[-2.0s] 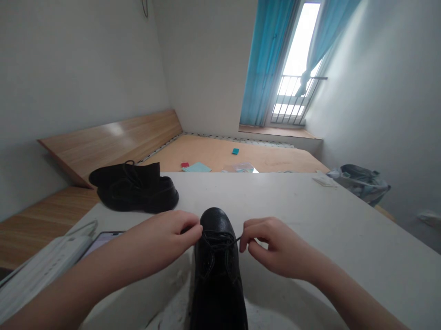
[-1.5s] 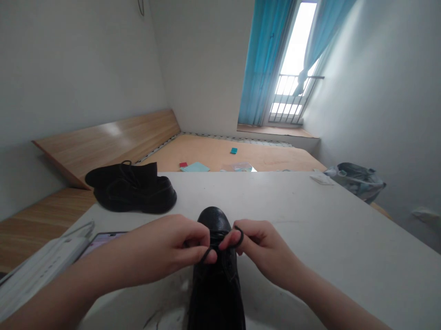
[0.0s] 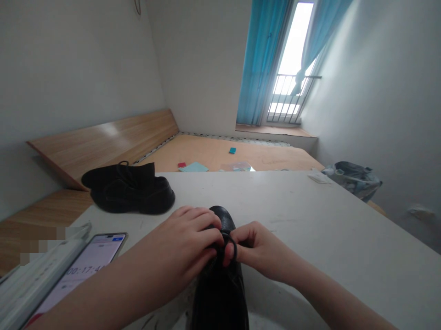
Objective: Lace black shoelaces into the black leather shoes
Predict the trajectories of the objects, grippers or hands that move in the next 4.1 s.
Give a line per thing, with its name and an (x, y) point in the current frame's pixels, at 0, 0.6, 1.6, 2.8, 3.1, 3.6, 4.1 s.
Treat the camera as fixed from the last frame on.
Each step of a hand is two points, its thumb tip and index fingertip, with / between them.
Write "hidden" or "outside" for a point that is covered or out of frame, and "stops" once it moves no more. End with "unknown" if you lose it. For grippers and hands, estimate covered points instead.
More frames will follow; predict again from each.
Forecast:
black shoelace: (227, 242) (222, 241) (221, 243) (221, 244) (217, 246) (217, 250) (219, 251)
left hand: (210, 247)/(219, 256) (210, 231)/(207, 246) (219, 240)/(214, 266) (217, 246)/(213, 253) (198, 239)/(194, 250) (187, 239)/(186, 251) (201, 235)/(211, 238)
right hand: (217, 256)/(222, 269) (218, 249)/(226, 267) (220, 247)/(235, 265) (227, 244)/(231, 255) (236, 250)/(235, 256) (258, 256)/(249, 264) (242, 248)/(245, 244)

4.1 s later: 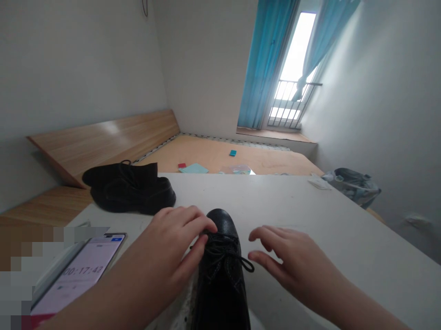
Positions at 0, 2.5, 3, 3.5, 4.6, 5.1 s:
black leather shoe: (223, 273) (390, 251) (387, 248) (384, 242) stops
black shoelace: (225, 256) (391, 226) (390, 222) (387, 216) stops
black leather shoe: (134, 199) (134, 199) (130, 196) (133, 197) (185, 240) (226, 273)
black insole: (118, 174) (118, 174) (117, 174) (122, 173) (193, 216) (244, 247)
black shoelace: (127, 168) (127, 168) (125, 168) (128, 167) (208, 177) (274, 185)
right hand: (246, 253)/(248, 249) (409, 261)/(426, 250) unknown

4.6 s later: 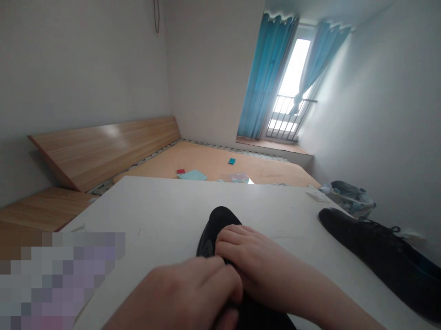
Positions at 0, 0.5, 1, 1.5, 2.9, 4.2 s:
black leather shoe: (190, 250) (230, 285) (227, 278) (226, 282) (222, 282) (219, 294)
black insole: (191, 219) (249, 257) (257, 279) (257, 279) (246, 244) (222, 247)
black shoelace: (206, 184) (280, 196) (263, 242) stops
right hand: (221, 265)/(223, 271) (268, 180)/(271, 201) (243, 247)/(235, 221) (255, 287)/(243, 262) (240, 250)/(239, 233) (244, 270)/(229, 243)

